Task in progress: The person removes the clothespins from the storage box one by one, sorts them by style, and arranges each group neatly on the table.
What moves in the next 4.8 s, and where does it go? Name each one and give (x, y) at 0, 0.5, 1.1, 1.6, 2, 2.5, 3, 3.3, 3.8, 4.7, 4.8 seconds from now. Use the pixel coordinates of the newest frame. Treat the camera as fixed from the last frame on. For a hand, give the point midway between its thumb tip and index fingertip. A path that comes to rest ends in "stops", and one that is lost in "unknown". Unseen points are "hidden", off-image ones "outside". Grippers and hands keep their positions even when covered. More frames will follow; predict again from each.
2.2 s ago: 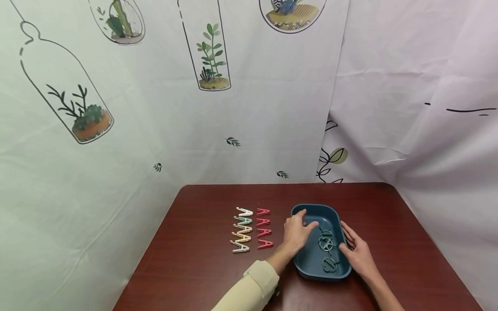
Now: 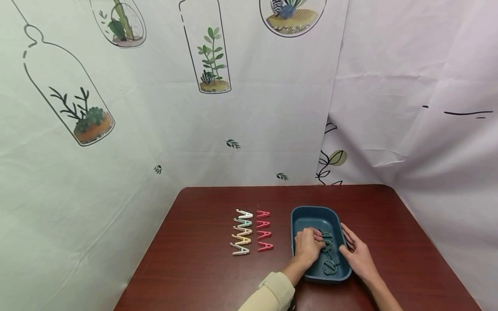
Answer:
dark green ring clip: (327, 247) (329, 244) (330, 239) (329, 238) (323, 237) (308, 231) (280, 225) (265, 221) (245, 221) (228, 219) (226, 220)
left hand: (322, 243) (326, 238) (327, 231) (326, 229) (320, 229) (303, 224) (276, 218) (260, 215) (240, 212) (222, 211) (221, 212)

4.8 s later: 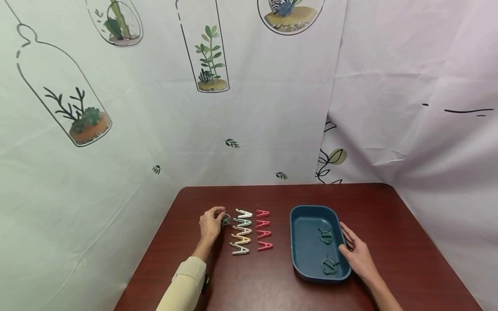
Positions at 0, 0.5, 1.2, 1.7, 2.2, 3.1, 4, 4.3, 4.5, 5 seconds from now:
left hand: (220, 212) (222, 217) (217, 215) (218, 222) (220, 224) (218, 219) (216, 214) (215, 203) (226, 197) (275, 201)

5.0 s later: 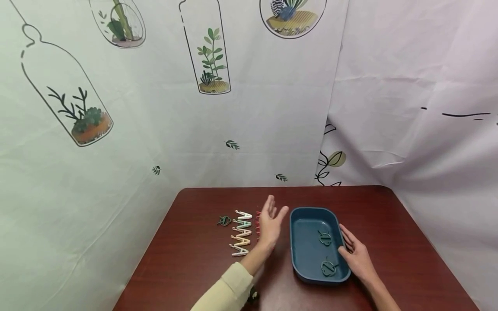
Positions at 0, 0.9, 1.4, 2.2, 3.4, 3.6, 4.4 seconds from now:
dark green ring clip: (324, 238) (324, 238) (325, 238) (327, 247) (332, 246) (334, 248) (328, 236)
left hand: (275, 202) (315, 228) (322, 234) (321, 242) (329, 238) (330, 238) (321, 230)

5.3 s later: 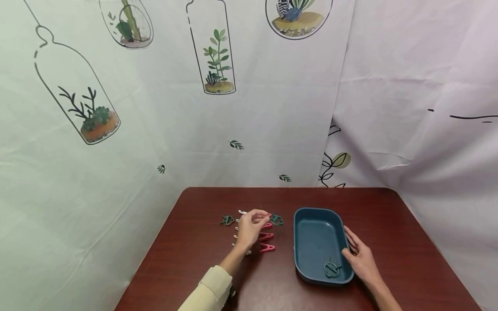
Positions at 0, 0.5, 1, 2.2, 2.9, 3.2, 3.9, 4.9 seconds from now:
dark green ring clip: (276, 220) (245, 220) (228, 226) (225, 232) stops
left hand: (266, 219) (233, 221) (216, 229) (214, 234) (211, 234) (203, 230) (217, 196) (310, 217)

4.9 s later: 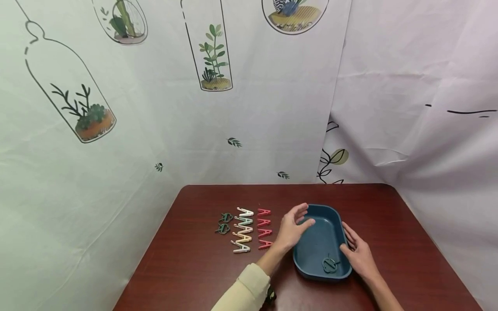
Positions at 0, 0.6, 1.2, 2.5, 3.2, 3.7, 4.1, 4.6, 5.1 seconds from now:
dark green ring clip: (330, 265) (330, 265) (330, 265) (333, 267) (335, 266) (334, 262) (332, 250) (319, 239) (303, 226)
left hand: (308, 213) (329, 235) (334, 251) (331, 259) (332, 259) (331, 253) (326, 243) (311, 233) (294, 223)

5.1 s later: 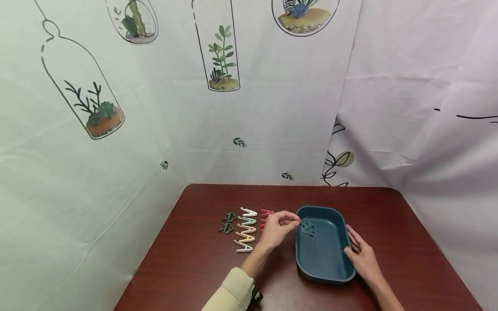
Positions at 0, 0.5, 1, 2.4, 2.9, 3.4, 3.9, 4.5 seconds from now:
dark green ring clip: (307, 228) (279, 221) (249, 222) (224, 238) stops
left hand: (298, 224) (268, 219) (236, 224) (211, 242) (210, 244) (209, 244) (209, 244) (203, 233)

